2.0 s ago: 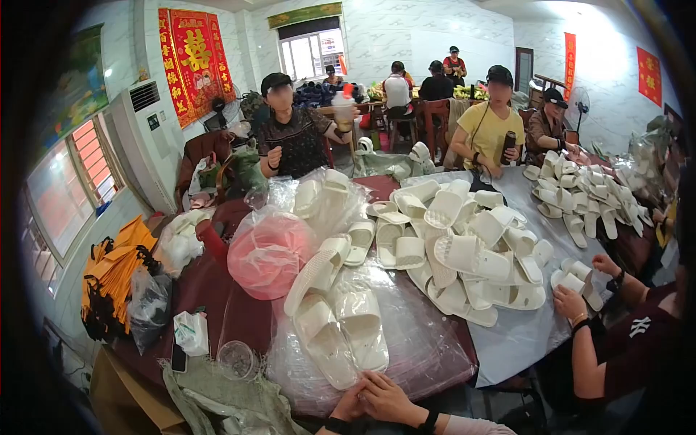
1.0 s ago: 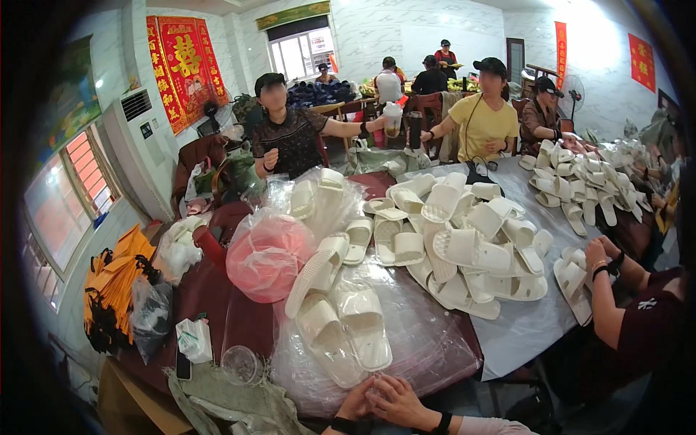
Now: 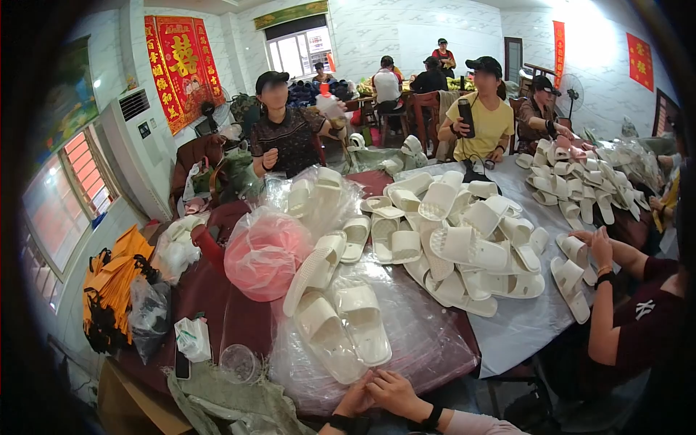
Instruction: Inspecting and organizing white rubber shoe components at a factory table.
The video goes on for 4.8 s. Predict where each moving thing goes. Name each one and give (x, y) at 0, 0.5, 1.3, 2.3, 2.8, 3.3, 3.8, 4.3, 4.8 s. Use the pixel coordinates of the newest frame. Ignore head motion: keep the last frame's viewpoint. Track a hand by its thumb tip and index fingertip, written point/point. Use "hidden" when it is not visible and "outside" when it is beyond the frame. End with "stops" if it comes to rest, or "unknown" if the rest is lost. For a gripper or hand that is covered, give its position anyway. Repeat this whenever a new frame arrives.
left hand: (366, 373)/(380, 372) (367, 371)/(390, 373) stops

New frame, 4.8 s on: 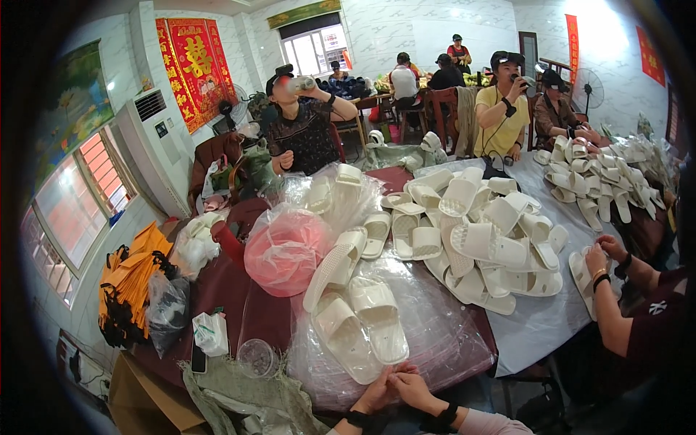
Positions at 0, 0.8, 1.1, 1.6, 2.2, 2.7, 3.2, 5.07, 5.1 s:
right hand: (390, 378)/(392, 380) (399, 377)/(392, 389) (394, 385)/(406, 375) (390, 385)/(400, 380) (399, 370)/(397, 380) (401, 374)/(399, 379) (401, 372)/(396, 383) (406, 381)/(403, 371) (405, 382)/(402, 371)

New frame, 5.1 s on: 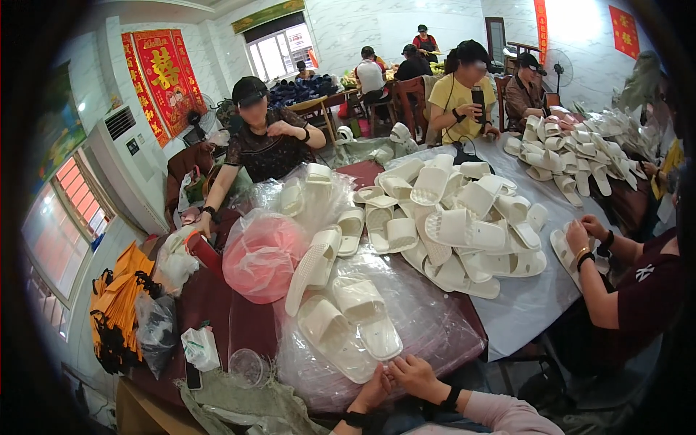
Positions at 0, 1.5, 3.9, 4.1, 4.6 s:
pair of white slippers in a clear bag: (350, 325) (348, 325) outside outside (266, 434)
left hand: (378, 363)/(398, 364) (379, 365)/(388, 371) outside outside outside
right hand: (396, 376)/(392, 366) (391, 378)/(394, 379) (407, 359)/(404, 353) stops

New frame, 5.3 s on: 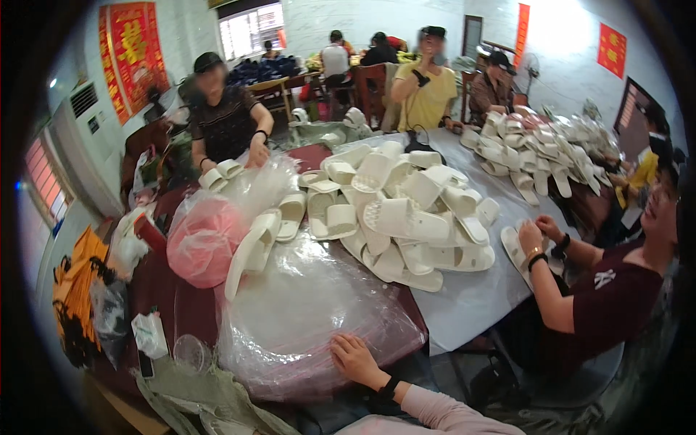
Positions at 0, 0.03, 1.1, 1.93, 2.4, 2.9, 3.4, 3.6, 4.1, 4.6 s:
pair of white rubber slippers: (408, 221) (408, 221) (408, 221) (408, 221) (408, 221) (408, 221) (408, 221) (408, 221) (386, 246) (338, 315)
left hand: (252, 411)/(254, 413) (251, 410)/(252, 412) (327, 354)/(318, 343) (312, 345)/(307, 334) (308, 345)/(303, 333) (335, 355)/(328, 342) (333, 360)/(323, 343) (332, 361)/(322, 343) (328, 360)/(318, 342) (325, 354)/(318, 336)
right hand: (336, 354)/(335, 346) (336, 354)/(335, 346) (326, 359)/(328, 346) (321, 352)/(326, 341) (320, 355)/(328, 344) (340, 354)/(340, 347) (340, 355)/(336, 338) (363, 297)/(377, 272) (379, 238)/(393, 231) (334, 308)/(337, 301)

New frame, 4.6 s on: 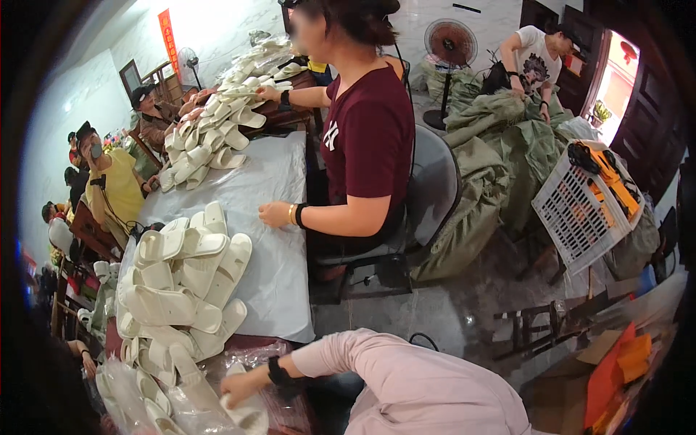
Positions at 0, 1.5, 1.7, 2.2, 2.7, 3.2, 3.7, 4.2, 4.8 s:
pair of white rubber slippers: (241, 405) (244, 390) (243, 389) (251, 389) (248, 395) (257, 394) (254, 385) stops
right hand: (233, 406)/(230, 399) (251, 404)/(245, 399) (251, 404)/(245, 400) (250, 405)/(247, 401) (241, 403)/(239, 396) (249, 399)/(249, 393) (244, 399)/(242, 392) stops

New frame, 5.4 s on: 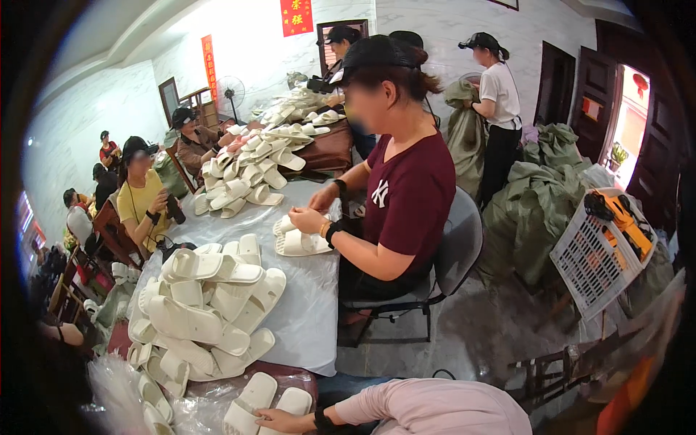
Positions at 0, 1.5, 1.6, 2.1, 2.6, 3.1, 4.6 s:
pair of white rubber slippers: (270, 409) (265, 412) (267, 411) (267, 413) (269, 414) (288, 424) outside
right hand: (256, 423)/(254, 417) (252, 420)/(251, 417) (254, 420)/(254, 418) (253, 425)/(252, 422) (263, 412)/(270, 416) (279, 399)/(274, 409) (297, 434)/outside

